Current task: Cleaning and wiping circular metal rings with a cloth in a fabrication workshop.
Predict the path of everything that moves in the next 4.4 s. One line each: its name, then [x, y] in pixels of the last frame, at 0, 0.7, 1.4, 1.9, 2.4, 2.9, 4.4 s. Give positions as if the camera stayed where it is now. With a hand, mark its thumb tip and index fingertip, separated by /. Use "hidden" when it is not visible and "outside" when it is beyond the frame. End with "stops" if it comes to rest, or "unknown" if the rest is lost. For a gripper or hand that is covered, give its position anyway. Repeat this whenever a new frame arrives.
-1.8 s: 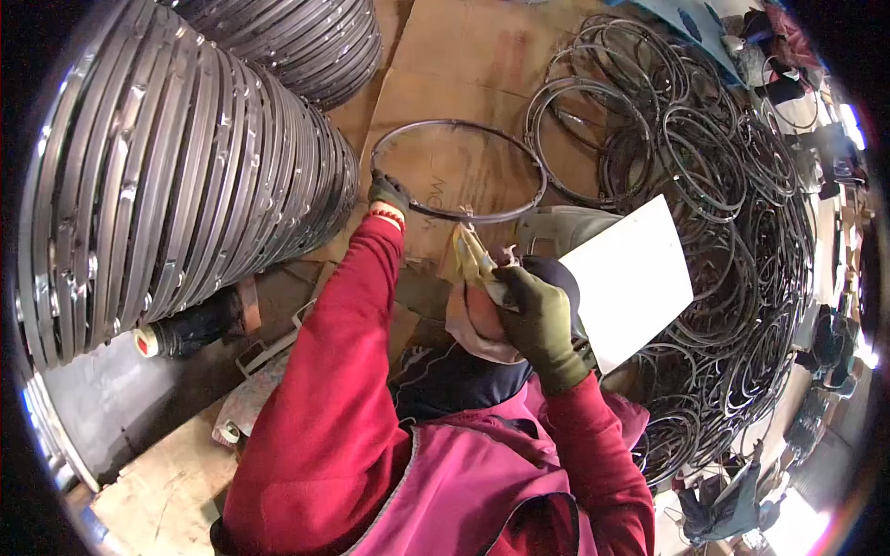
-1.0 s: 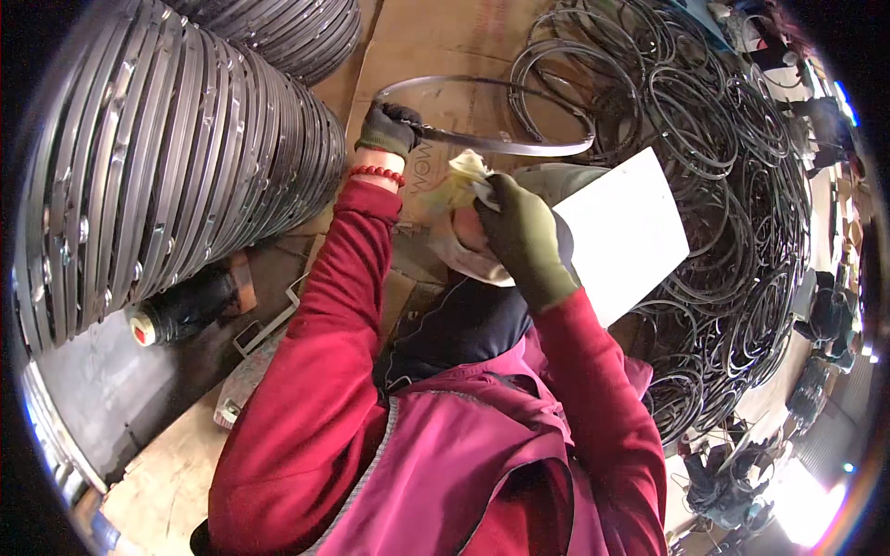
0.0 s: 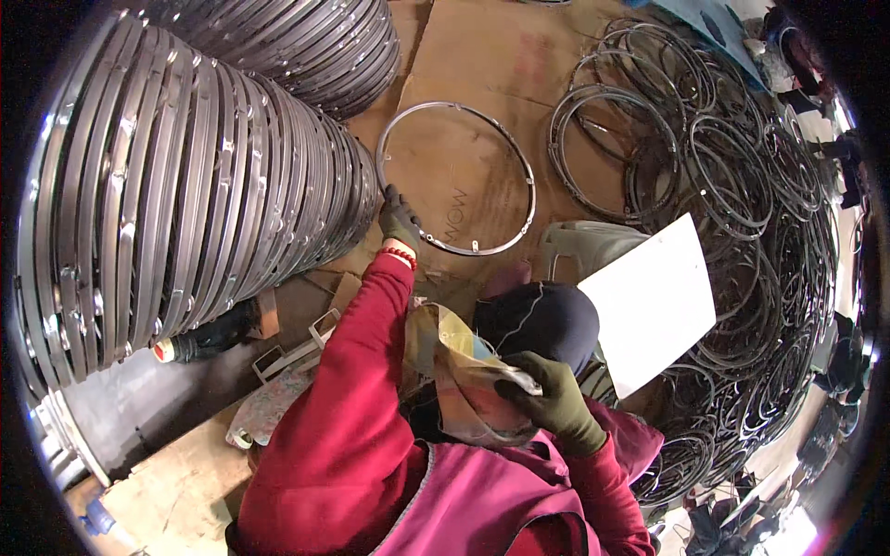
dark metal ring with tabs: [456, 178] [449, 138] [453, 140] [463, 145] [491, 153] [477, 152] [477, 152]
dark metal ring with tabs: [613, 153] [613, 153] [613, 153] [613, 153] [613, 153] [613, 153] [778, 373]
yellow and white patterned cloth: [470, 373] [473, 370] [473, 366] [474, 367] [474, 359] hidden [488, 386]
left hand: [388, 186]/[397, 195] [406, 176]/[409, 184] [403, 184]/[411, 183] [415, 194]/[420, 197] [506, 198]/[513, 205] [539, 177]/[542, 181] [784, 253]/[738, 293]
right hand: [503, 389]/[503, 365] [505, 397]/[500, 369] [505, 402]/[500, 375] [500, 403]/[495, 373] [490, 409]/[487, 372] [493, 420]/[486, 396] [508, 390]/[513, 368]

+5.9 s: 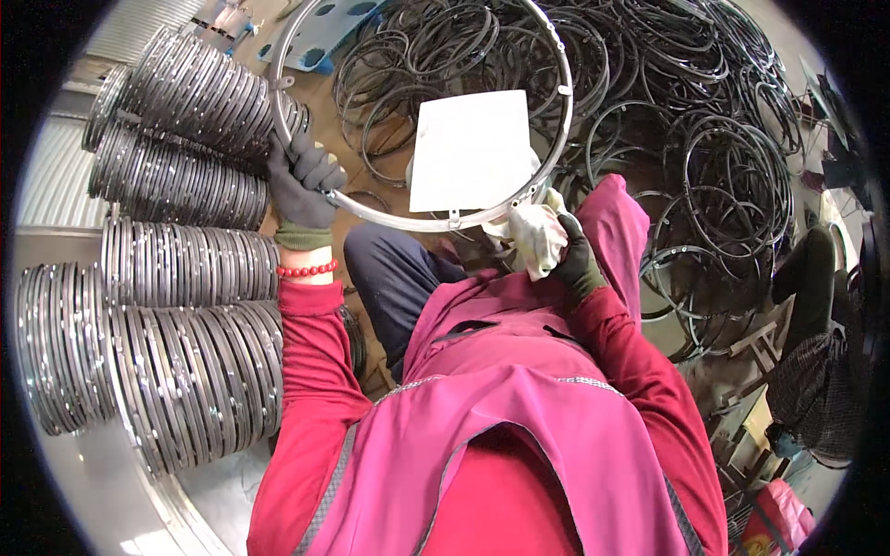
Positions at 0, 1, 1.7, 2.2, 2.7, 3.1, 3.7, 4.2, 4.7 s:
dark metal ring with tabs: [421, 97] [412, 87] [388, 30] [493, 198] [493, 175] [484, 171] [492, 173] [502, 188] [545, 169]
yellow and white patterned cloth: [531, 232] [541, 175] [528, 116] [599, 62] [626, 54] [617, 54] [647, 80] [616, 105] [650, 22]
left hand: [272, 134]/[288, 165] [243, 148]/[260, 183] [196, 170]/[254, 139] [327, 145]/[359, 150] [311, 114]/[342, 99] [308, 110]/[336, 98] [259, 88]/[347, 65] [264, 86]/[357, 63] [368, 128]/[411, 125]
right hand: [564, 215]/[540, 209] [587, 163]/[565, 147] [558, 140]/[557, 127] [619, 97]/[615, 79] [646, 85]/[646, 65] [645, 98]/[650, 79] [628, 102]/[634, 60] [578, 115]/[587, 63] [657, 63]/[673, 22]

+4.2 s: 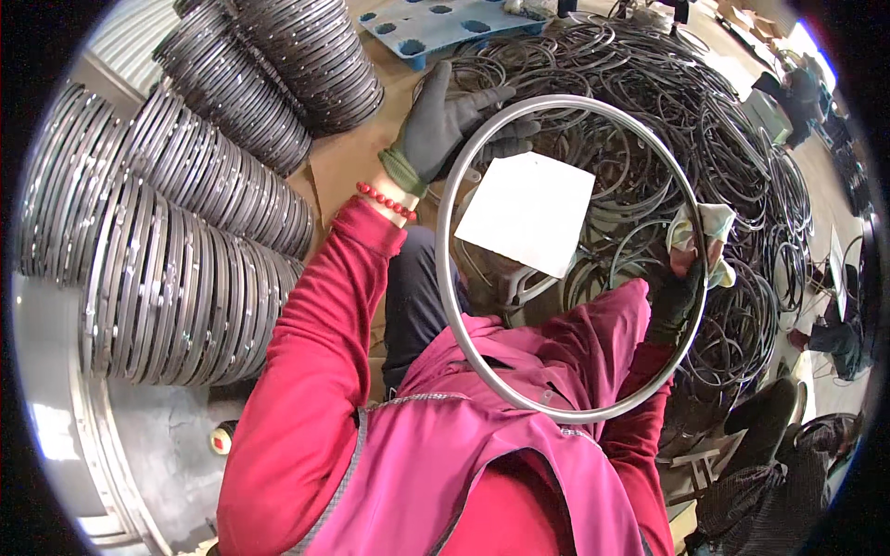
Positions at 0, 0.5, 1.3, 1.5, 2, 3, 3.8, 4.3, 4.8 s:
dark metal ring with tabs: [572, 259] [611, 258] [575, 204] [562, 174] [580, 185] [572, 181] [560, 183] [569, 187] [577, 187]
yellow and white patterned cloth: [699, 243] [746, 195] [659, 100] [672, 154] [736, 223] [704, 247] [675, 176] [675, 169] [630, 160]
left hand: [443, 60]/[521, 95] [478, 147]/[510, 164] [599, 192]/[600, 186] [560, 165]/[558, 169] [571, 162]/[570, 159] [561, 164]/[561, 143] [560, 175]/[563, 157] [563, 180]/[571, 160] [567, 181]/[576, 160]
right hand: [673, 238]/[693, 203] [738, 226]/[760, 201] [621, 122]/[630, 90] [674, 165]/[680, 144] [773, 245]/[771, 232] [761, 251]/[753, 240] [723, 159]/[709, 145] [739, 152]/[722, 135] [657, 130]/[648, 133]

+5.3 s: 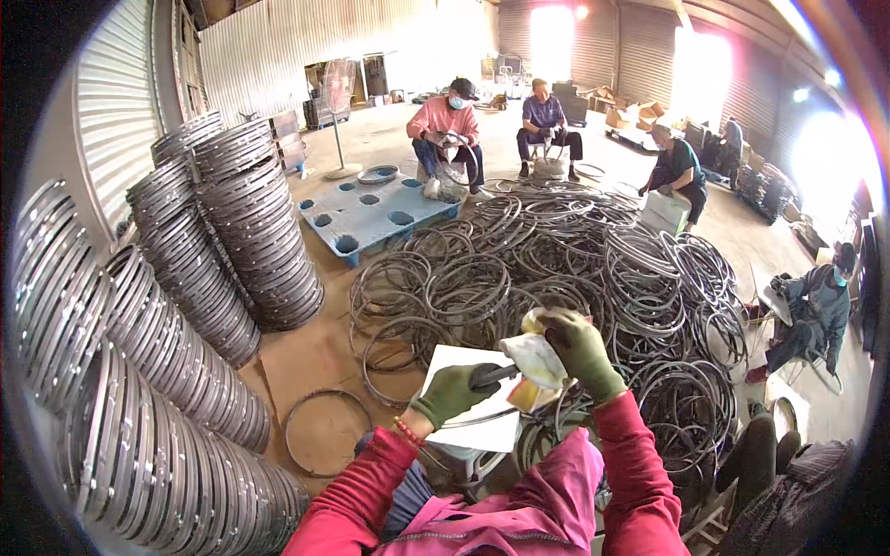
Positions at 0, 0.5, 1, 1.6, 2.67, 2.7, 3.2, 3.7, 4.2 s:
dark metal ring with tabs: [494, 393] [491, 386] [508, 384] [504, 383] [483, 384] [484, 382] [505, 388] [510, 391] [515, 395]
yellow and white patterned cloth: [535, 364] [525, 365] [508, 353] [525, 352] [529, 376] [539, 375] [550, 358] [528, 361] [509, 381]
left hand: [496, 390]/[498, 367] [492, 380]/[493, 362] [493, 356]/[489, 352] [487, 357]/[485, 344] [475, 361]/[479, 353] [475, 361]/[480, 353] [477, 364]/[479, 354] [481, 363]/[486, 352] [481, 370]/[487, 360]
right hand: [547, 336]/[546, 311] [521, 381]/[535, 352] [513, 367]/[516, 345] [529, 364]/[538, 343] [525, 379]/[532, 356] [531, 380]/[540, 356] [531, 371]/[538, 354] [517, 372]/[521, 359] [514, 392]/[517, 370]

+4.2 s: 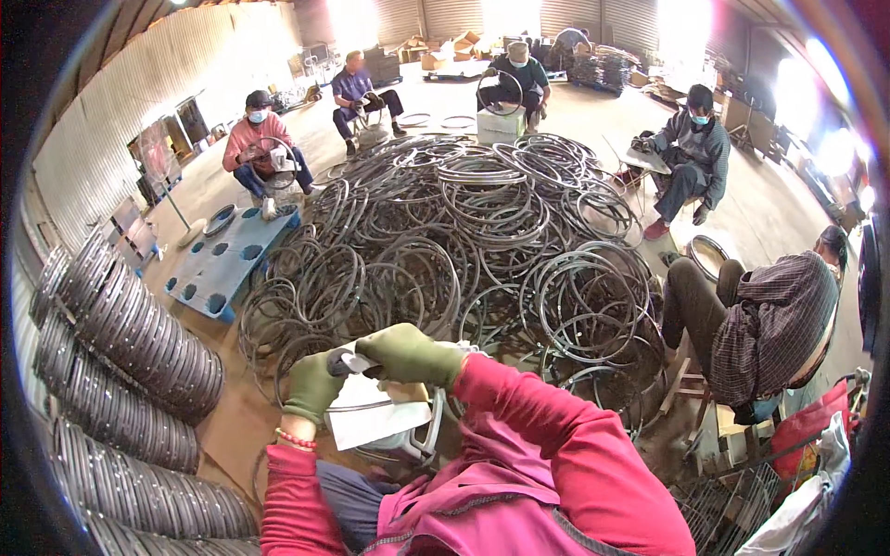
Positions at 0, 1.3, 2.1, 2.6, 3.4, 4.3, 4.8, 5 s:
dark metal ring with tabs: [387, 375] [355, 379] [352, 369] [373, 363] [352, 366] [346, 387] [361, 374] [363, 377]
yellow and white patterned cloth: [373, 366] [419, 355] [385, 349] [345, 349] [427, 295] [370, 341] [319, 355] [318, 364]
left hand: [343, 369]/[344, 357] [301, 383]/[300, 366] [355, 358]/[346, 312] [337, 349]/[334, 338] [311, 364]/[307, 348] [305, 386]/[299, 365] [324, 361]/[319, 351] [314, 374]/[312, 361]
right hand: [382, 374]/[375, 351] [409, 359]/[400, 335] [372, 355]/[367, 328] [362, 359]/[351, 335] [431, 279]/[433, 260] [375, 353]/[373, 334] [337, 355]/[334, 342] [338, 372]/[332, 352]

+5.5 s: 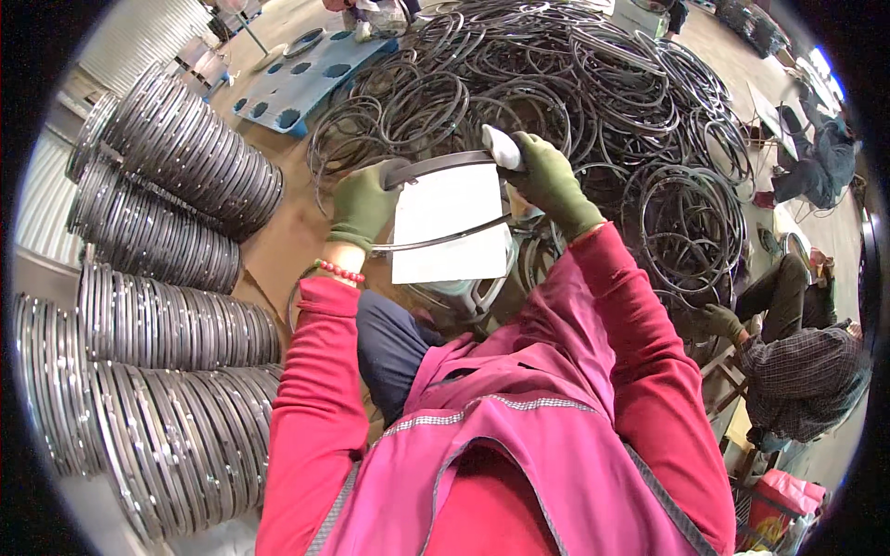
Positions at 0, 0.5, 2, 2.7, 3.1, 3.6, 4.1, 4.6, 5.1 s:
yellow and white patterned cloth: [505, 156] [525, 169] [526, 162] [439, 157] [519, 158] [516, 171] [396, 167] [490, 149] [515, 156]
left hand: [401, 183]/[404, 165] [391, 188]/[392, 169] [364, 194]/[363, 149] [395, 182]/[391, 164] [369, 196]/[365, 177] [359, 201]/[354, 179] [408, 181]/[401, 163] [426, 177]/[426, 154] [422, 179]/[422, 153]
right hand: [496, 170]/[505, 143] [509, 182]/[511, 151] [519, 165]/[523, 140] [462, 166]/[466, 146] [520, 152]/[518, 138] [501, 178]/[508, 154] [433, 172]/[430, 152] [483, 170]/[487, 133] [498, 168]/[503, 136]

